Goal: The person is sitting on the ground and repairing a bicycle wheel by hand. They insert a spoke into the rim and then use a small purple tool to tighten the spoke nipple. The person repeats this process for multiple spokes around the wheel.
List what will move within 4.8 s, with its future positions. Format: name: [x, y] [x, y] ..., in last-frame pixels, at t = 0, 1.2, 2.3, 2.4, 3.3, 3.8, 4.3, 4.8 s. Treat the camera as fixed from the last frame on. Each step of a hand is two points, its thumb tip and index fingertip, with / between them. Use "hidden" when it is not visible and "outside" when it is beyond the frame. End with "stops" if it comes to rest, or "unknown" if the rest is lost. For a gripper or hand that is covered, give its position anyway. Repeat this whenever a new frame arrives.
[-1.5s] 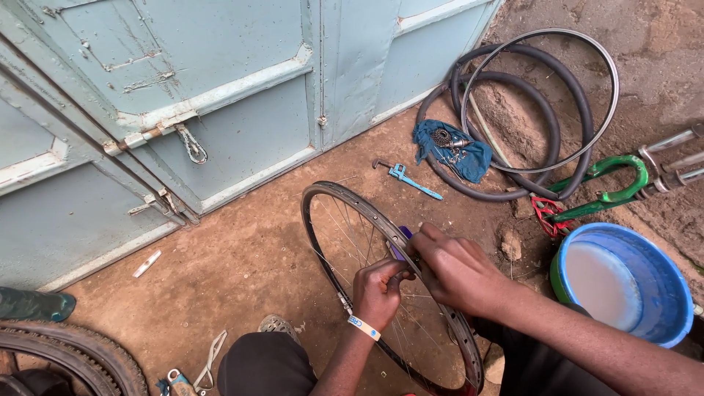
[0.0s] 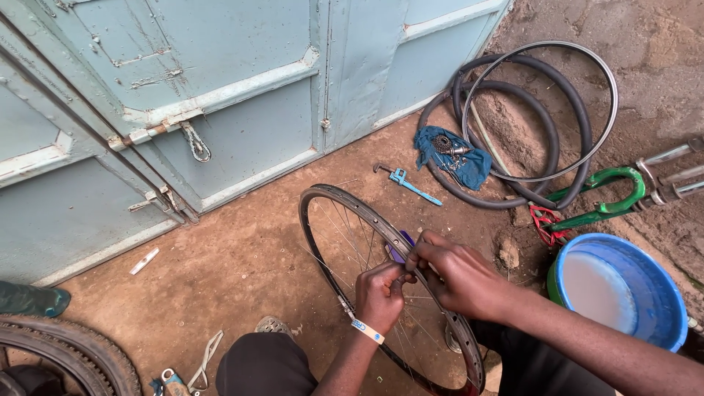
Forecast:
black bicycle wheel with loose spokes: [391, 291] [387, 289] [362, 267] stops
left hand: [401, 278]/[412, 281] [391, 273]/[407, 273] [367, 241]/[378, 247] [366, 242]/[380, 245] [376, 247]/[387, 253] [374, 246]/[388, 251] stops
right hand: [433, 273]/[412, 268] [427, 255]/[417, 266] [392, 235]/[384, 235] [392, 243]/[385, 237] [395, 243]/[390, 232] [396, 246]/[397, 240] [401, 245]/[397, 247] [398, 240]/[397, 240]

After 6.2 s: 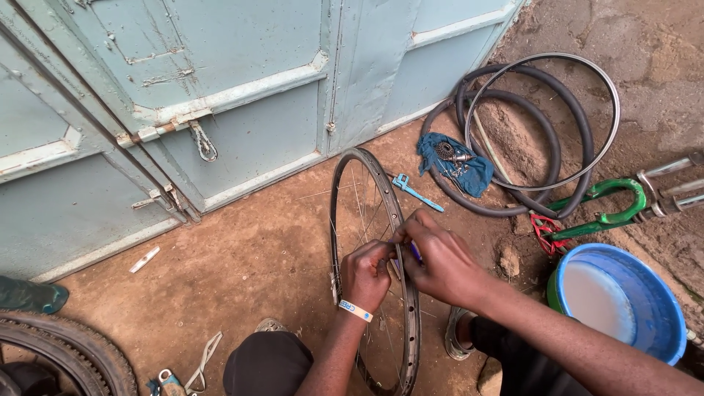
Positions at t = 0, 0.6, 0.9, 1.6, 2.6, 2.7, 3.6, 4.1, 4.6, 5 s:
right hand: [408, 255]/[401, 241] [413, 250]/[408, 244] [411, 247]/[411, 237] [410, 249]/[407, 242] [419, 246]/[414, 244] [427, 248]/[415, 241] [426, 250]/[420, 245] [415, 243]/[420, 237] [409, 235]/[423, 237] [436, 248]/[415, 238]

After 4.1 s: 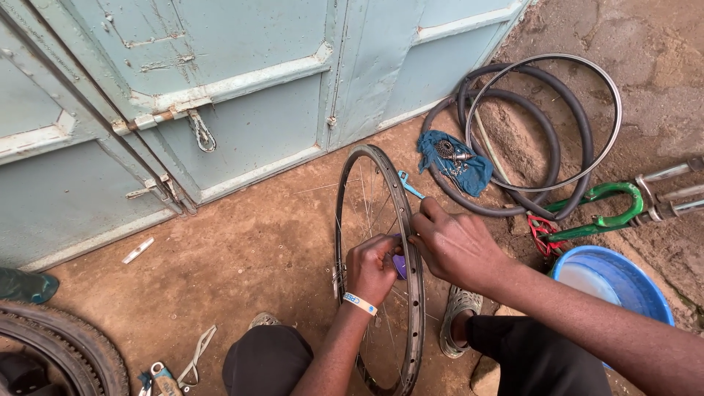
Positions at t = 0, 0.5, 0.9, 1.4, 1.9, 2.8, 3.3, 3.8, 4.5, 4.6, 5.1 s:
black bicycle wheel with loose spokes: [378, 271] [377, 272] [379, 272] [379, 272] [379, 272] [378, 272] [378, 273] [386, 259] [402, 232] [406, 235] [402, 249]
left hand: [389, 251]/[405, 251] [389, 252]/[404, 254] [391, 252]/[406, 255] [392, 252]/[406, 254] [393, 251]/[405, 254] [395, 247]/[406, 251] [395, 248]/[405, 252] [389, 247]/[405, 250] [394, 254]/[411, 251] [398, 254]/[411, 253] [422, 292]/[423, 296]
right hand: [418, 241]/[423, 235] [412, 232]/[426, 234] [439, 246]/[417, 236] [417, 236]/[420, 238] [425, 238]/[422, 229] [417, 241]/[418, 233] [418, 242]/[418, 239] [441, 241]/[442, 239] [447, 204]/[448, 204] [448, 192]/[440, 196] [440, 228]/[436, 221]

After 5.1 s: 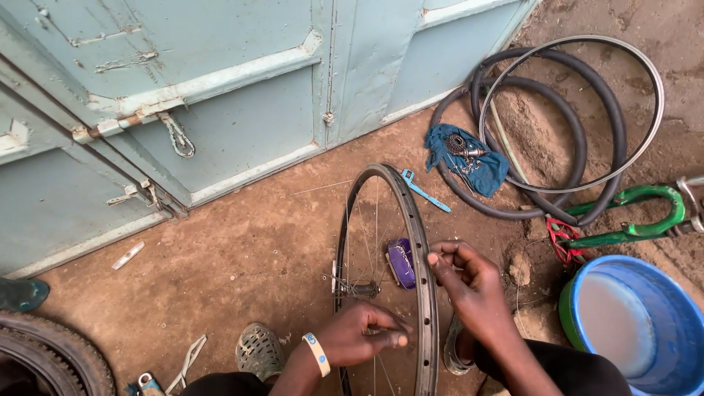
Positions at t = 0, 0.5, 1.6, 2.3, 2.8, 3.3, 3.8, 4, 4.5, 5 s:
black bicycle wheel with loose spokes: [385, 286] [385, 288] [376, 300] [371, 305] [371, 308] [369, 309] [363, 310] [363, 308] [361, 309] [354, 314]
left hand: [407, 342]/[410, 344] [397, 275]/[410, 267] [387, 287]/[401, 285] [388, 296]/[400, 300] [391, 295]/[405, 295] [386, 298]/[404, 302] [391, 295]/[405, 297] [389, 296]/[404, 297] [393, 289]/[384, 273] [387, 296]/[401, 257]
right hand: [432, 263]/[428, 253] [417, 279]/[418, 257] [406, 296]/[402, 273] [421, 308]/[409, 296] [426, 303]/[415, 287] [421, 303]/[417, 289] [413, 295]/[420, 291] [415, 303]/[413, 294] [403, 301]/[399, 282] [395, 291]/[408, 303]

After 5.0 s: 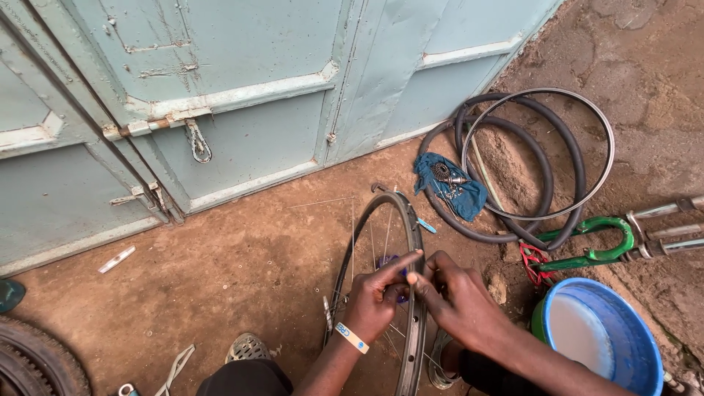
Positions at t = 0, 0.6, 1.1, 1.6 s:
right hand: [413, 280]/[424, 290] [425, 290]/[431, 281] [436, 295]/[428, 279] [419, 285]/[435, 274]

